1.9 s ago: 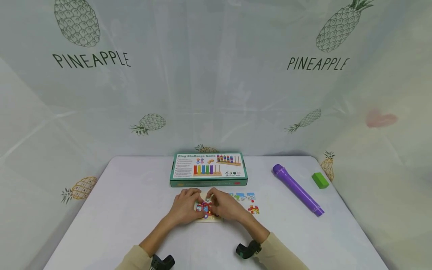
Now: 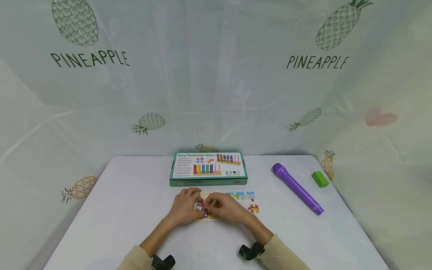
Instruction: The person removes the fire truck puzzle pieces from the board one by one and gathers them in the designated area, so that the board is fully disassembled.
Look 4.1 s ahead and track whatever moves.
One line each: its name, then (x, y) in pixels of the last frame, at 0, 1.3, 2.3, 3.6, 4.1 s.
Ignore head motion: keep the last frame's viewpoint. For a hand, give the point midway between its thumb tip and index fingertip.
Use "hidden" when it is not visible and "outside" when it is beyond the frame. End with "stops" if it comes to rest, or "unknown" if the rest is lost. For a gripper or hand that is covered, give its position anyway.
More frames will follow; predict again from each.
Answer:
red puzzle piece with blue window: (205, 208) (206, 207) (207, 205) (207, 203) (213, 200)
right hand: (207, 212) (208, 216) (209, 202) (207, 203) (215, 195)

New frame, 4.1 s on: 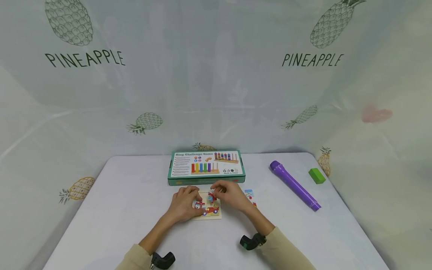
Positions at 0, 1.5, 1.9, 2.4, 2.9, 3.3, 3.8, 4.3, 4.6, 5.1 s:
red puzzle piece with blue window: (211, 198) (241, 204) stops
right hand: (213, 194) (243, 202) (242, 203) (242, 203) (241, 203) (241, 205) (242, 203) (242, 203) (241, 203) (224, 204)

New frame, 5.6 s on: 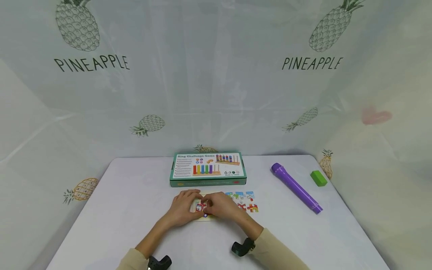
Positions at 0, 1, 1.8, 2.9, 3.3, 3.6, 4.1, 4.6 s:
red and white truck-cab puzzle piece: (199, 207) (199, 207) (199, 205) (227, 204) (230, 207) stops
right hand: (203, 210) (202, 207) (201, 203) (230, 202) (234, 207) stops

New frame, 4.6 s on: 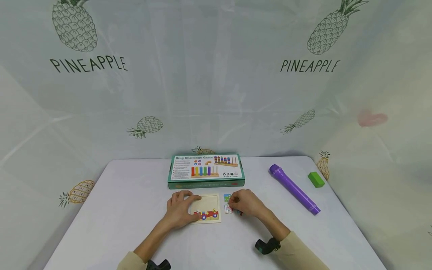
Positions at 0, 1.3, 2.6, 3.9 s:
truck rear-wheel puzzle piece: (214, 214) (213, 214) (226, 209) (254, 221)
left hand: (200, 210) (204, 220) stops
right hand: (231, 209) (213, 215) (227, 207) (255, 219)

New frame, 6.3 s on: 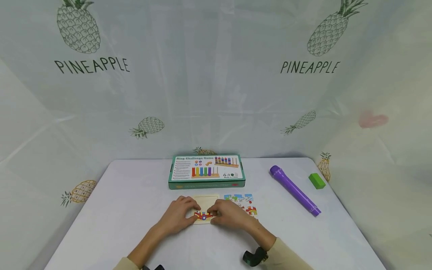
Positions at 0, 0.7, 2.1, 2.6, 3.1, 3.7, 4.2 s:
truck front-wheel puzzle piece: (205, 217) (204, 217) (234, 216) (240, 221) stops
right hand: (209, 221) (208, 219) (238, 216) (243, 221) (244, 222) (244, 222) (236, 220)

